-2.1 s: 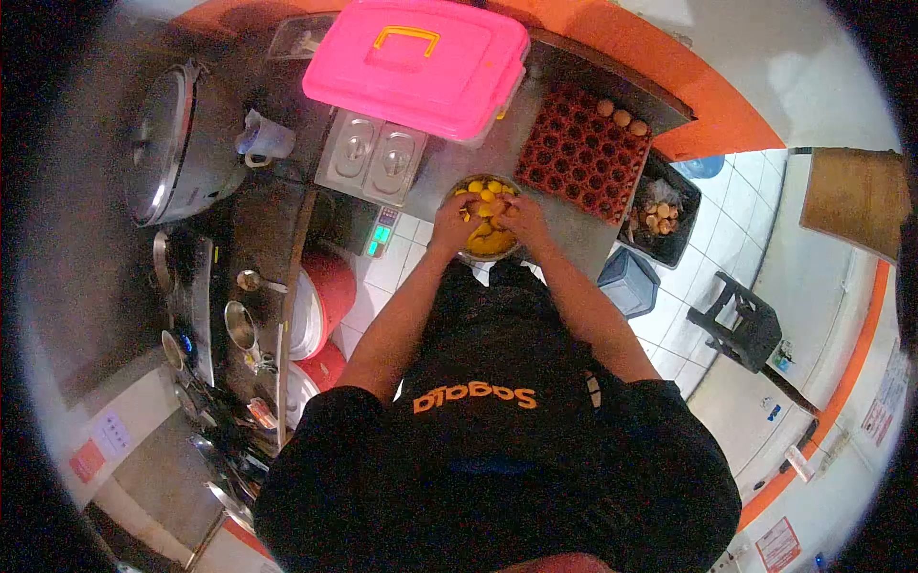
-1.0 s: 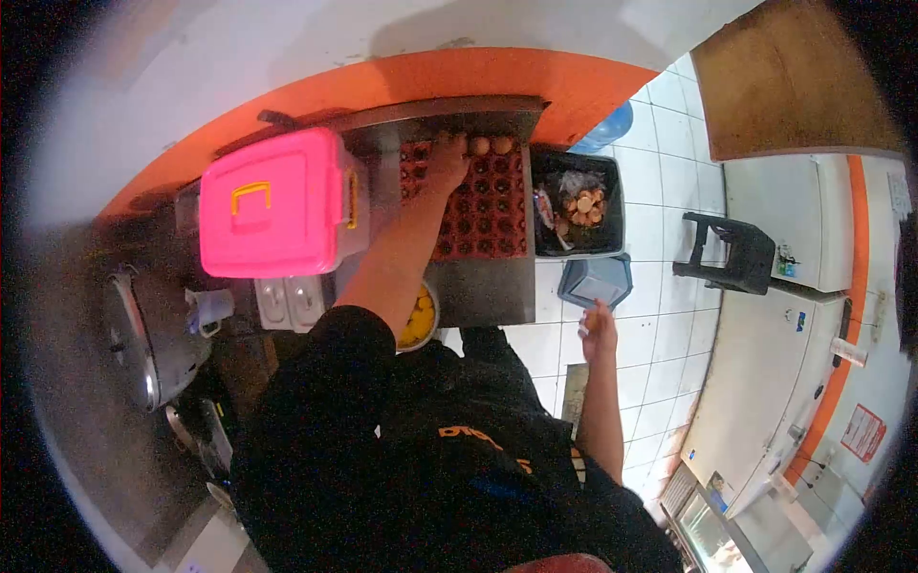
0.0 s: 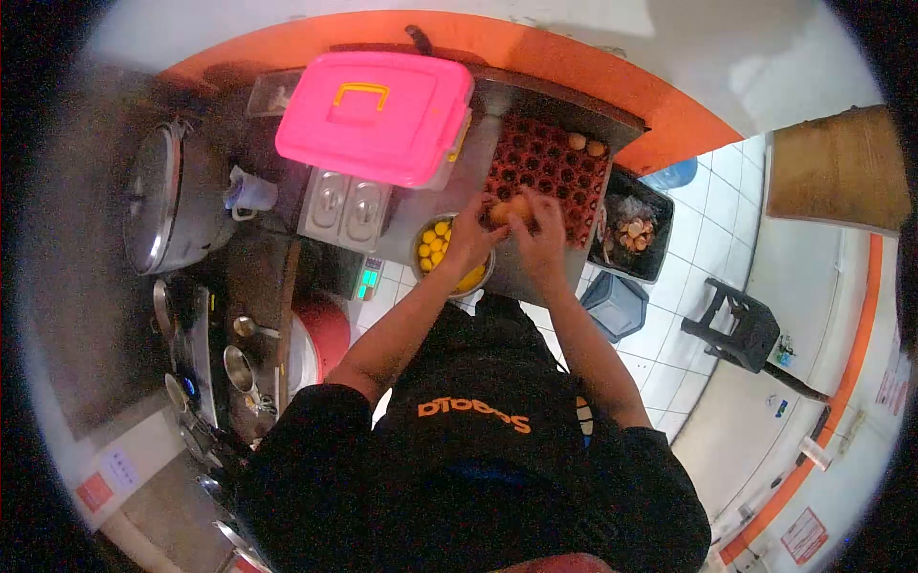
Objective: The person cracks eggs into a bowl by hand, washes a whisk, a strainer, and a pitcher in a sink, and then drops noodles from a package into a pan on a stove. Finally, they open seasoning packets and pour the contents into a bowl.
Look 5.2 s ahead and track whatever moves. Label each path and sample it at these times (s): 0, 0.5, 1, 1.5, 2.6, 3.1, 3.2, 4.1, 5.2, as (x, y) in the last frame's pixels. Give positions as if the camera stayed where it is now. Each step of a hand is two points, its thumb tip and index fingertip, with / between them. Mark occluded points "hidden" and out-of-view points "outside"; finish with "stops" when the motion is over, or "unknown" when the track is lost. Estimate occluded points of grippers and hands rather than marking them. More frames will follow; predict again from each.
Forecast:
brown egg: (521, 208) (490, 239) hidden hidden hidden (590, 235) (570, 209) (482, 244) (451, 248)
brown egg: (499, 213) (463, 234) (447, 251) (452, 252) hidden hidden hidden hidden hidden
brown egg: (577, 140) (577, 140) (577, 140) (577, 140) (577, 141) (554, 186) (540, 204) (449, 256) hidden
left hand: (509, 227)/(495, 202) (470, 247)/(456, 224) (453, 257)/(443, 244) (447, 259)/(442, 246) (579, 150)/(577, 132) (556, 198)/(549, 175) (548, 216)/(539, 193) (459, 253)/(453, 242) (455, 258)/(445, 243)
right hand: (521, 213)/(537, 188) (472, 246)/(472, 224) (449, 247)/(458, 240) (463, 258)/(462, 237) (627, 337)/(619, 330) (592, 236)/(596, 225) (570, 213)/(584, 197) (496, 234)/(484, 234) (452, 252)/(451, 241)

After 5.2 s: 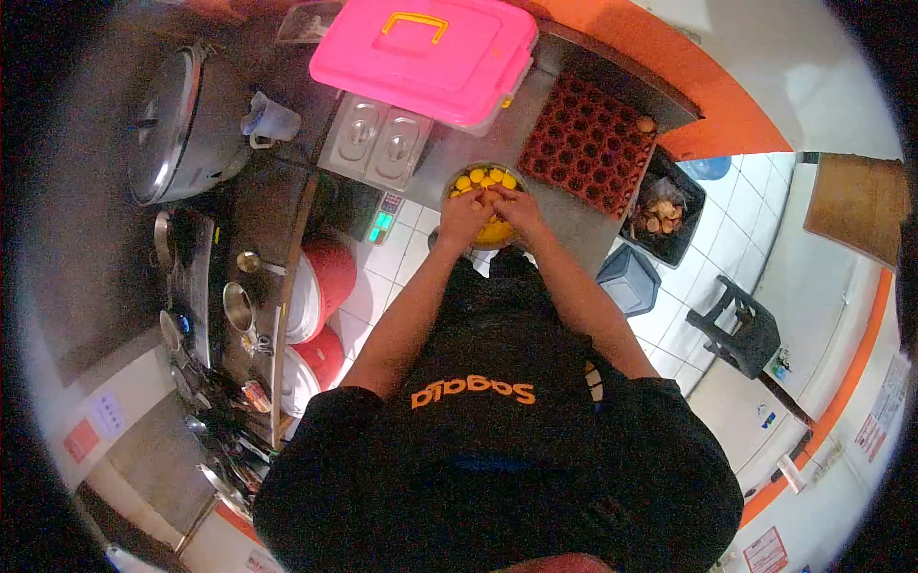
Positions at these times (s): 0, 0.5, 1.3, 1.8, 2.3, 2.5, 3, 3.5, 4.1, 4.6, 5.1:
brown egg: hidden hidden (482, 191) (491, 171) (502, 163) (514, 170) (490, 188) hidden hidden hidden (491, 210)
brown egg: (645, 125) (645, 125) (645, 125) (628, 132) (604, 143) (563, 160) (529, 171) (502, 190) (485, 192) (498, 188) (554, 181)
left hand: (493, 207)/(483, 191) (478, 206)/(471, 195) (467, 182)/(481, 180) (478, 180)/(475, 165) (503, 179)/(492, 158) (516, 186)/(506, 160) (502, 201)/(491, 174) (480, 197)/(478, 188) (482, 197)/(473, 187) (471, 186)/(463, 185) (493, 183)/(501, 192)
right hand: (490, 202)/(489, 190) (490, 207)/(486, 187) (668, 213)/(652, 209) (637, 109)/(655, 125) (613, 146)/(615, 139) (562, 167)/(571, 151) (523, 186)/(536, 160) (514, 178)/(503, 179) (486, 203)/(487, 185) (496, 196)/(495, 172) (570, 180)/(554, 176)

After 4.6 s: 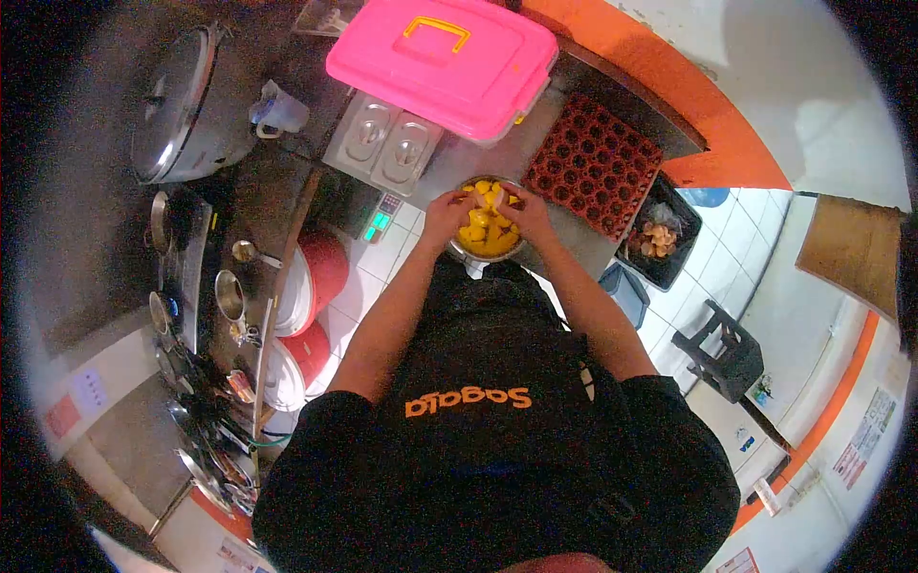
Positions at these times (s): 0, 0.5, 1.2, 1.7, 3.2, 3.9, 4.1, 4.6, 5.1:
brown egg: hidden (492, 225) (595, 285) (594, 314) (496, 213) (488, 209) (500, 210) hidden hidden
brown egg: (502, 202) (558, 201) hidden hidden hidden hidden hidden hidden hidden
left hand: (477, 199)/(468, 196) (499, 198)/(505, 207) (578, 283)/(592, 246) (525, 240)/(525, 216) (495, 221)/(488, 205) (480, 209)/(475, 195) (486, 208)/(485, 196) (419, 231)/(419, 225) (382, 362)/(378, 354)
right hand: (500, 210)/(500, 186) (574, 202)/(559, 196) (604, 282)/(597, 279) (593, 307)/(589, 309) (496, 219)/(497, 202) (498, 223)/(491, 194) (501, 221)/(499, 198) (676, 262)/(660, 256) (516, 251)/(508, 250)

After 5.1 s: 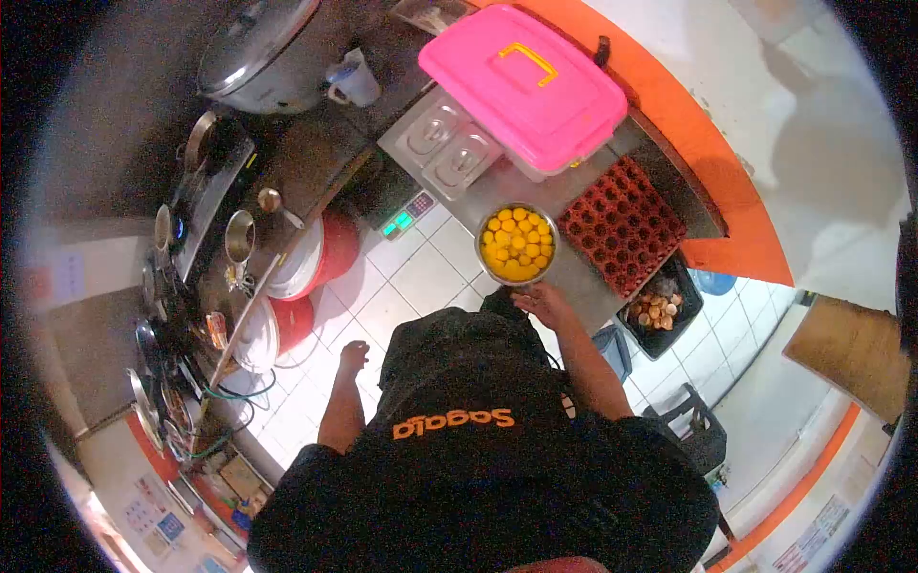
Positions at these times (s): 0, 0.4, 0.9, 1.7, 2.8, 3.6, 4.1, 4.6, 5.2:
steel bowl of egg yolks: (516, 244) (516, 231) (516, 215) hidden hidden hidden hidden hidden hidden
left hand: (369, 351)/(367, 343) (366, 404)/(365, 400) (403, 459)/(405, 455) (386, 485)/(387, 482) (381, 550)/(386, 548) (394, 558)/(396, 555) outside outside outside
right hand: (533, 282)/(525, 280) (518, 264)/(511, 258) (520, 249)/(504, 260) (330, 340)/(337, 332) (285, 505)/(288, 503) outside outside outside outside

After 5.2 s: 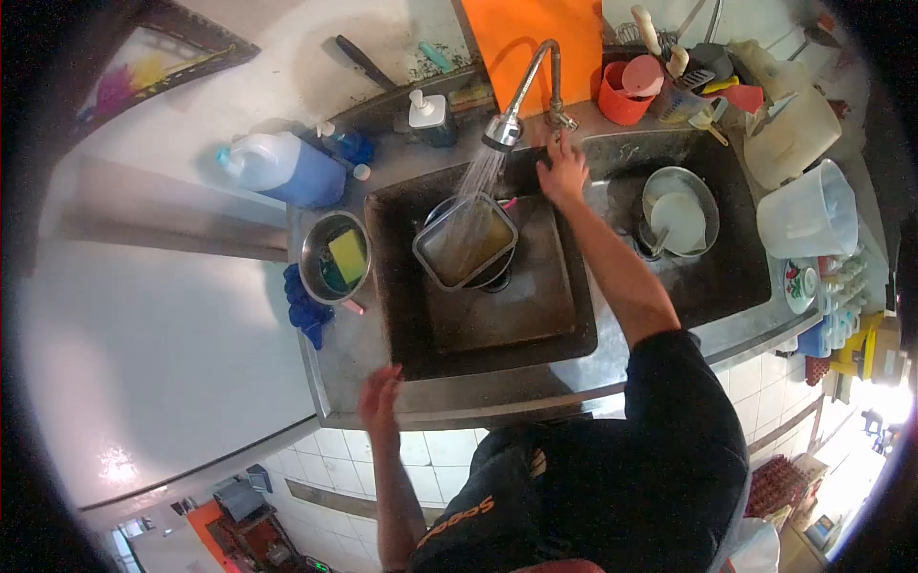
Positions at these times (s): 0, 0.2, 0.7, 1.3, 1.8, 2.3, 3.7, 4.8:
metal wire whisk: (660, 241) (660, 241) (660, 241) (660, 241) (667, 247) (496, 282) (425, 300) (475, 275)
yellow-green sponge: (346, 256) (346, 256) (346, 256) (346, 256) (346, 256) (346, 256) (369, 216) (460, 222)
left hand: (391, 383)/(392, 370) (457, 231)/(462, 219) (467, 185)/(474, 180) (453, 221)/(460, 221) (483, 227)/(483, 236) (515, 288)/(515, 290) (442, 308)/(442, 309) (491, 297)/(477, 294)
right hand: (543, 160)/(549, 142) (487, 190)/(482, 184) (468, 173)/(459, 178) (612, 194)/(617, 192) (672, 243)/(669, 242) (510, 327)/(507, 310) (361, 196)/(351, 192) (465, 239)/(463, 217)

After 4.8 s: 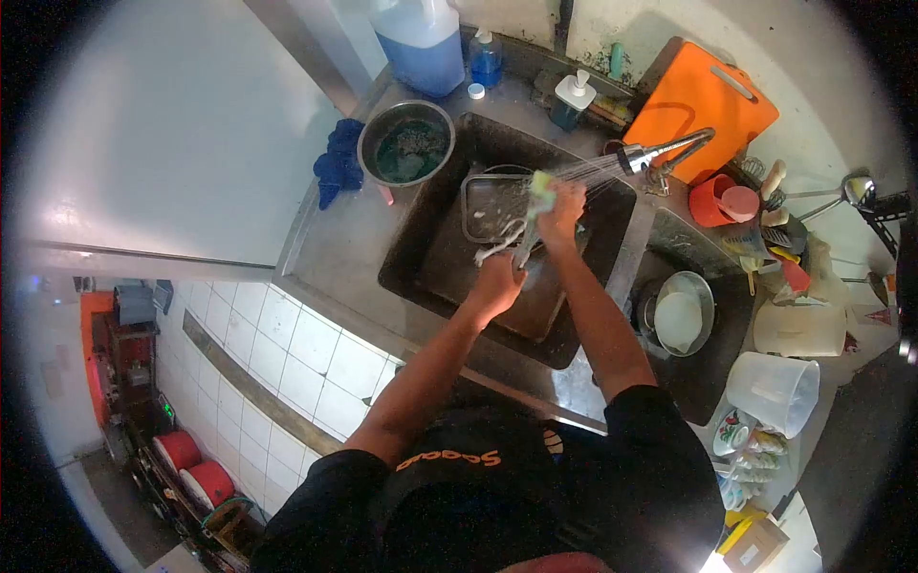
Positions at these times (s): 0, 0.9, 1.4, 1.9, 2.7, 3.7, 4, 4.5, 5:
metal wire whisk: (525, 244) (512, 252) (533, 234) (411, 256) (487, 234) (511, 247) (517, 243) stops
yellow-green sponge: (541, 193) (536, 209) (412, 203) (441, 220) (488, 248) (508, 223) (530, 199) (552, 183) (532, 189)
left hand: (527, 270)/(514, 259) (516, 269)/(511, 270) (526, 260)/(522, 263) (417, 277)/(417, 282) (489, 264)/(476, 254) (490, 254)/(488, 254) (494, 253)/(490, 244) (488, 274)/(479, 251) (520, 269)/(508, 267)
right hand: (534, 209)/(547, 192) (538, 213)/(548, 215) (524, 225)/(523, 221) (454, 276)/(455, 261) (508, 241)/(520, 227) (509, 227)/(514, 206) (520, 203)/(531, 197) (554, 172)/(546, 180) (540, 200)/(549, 181)

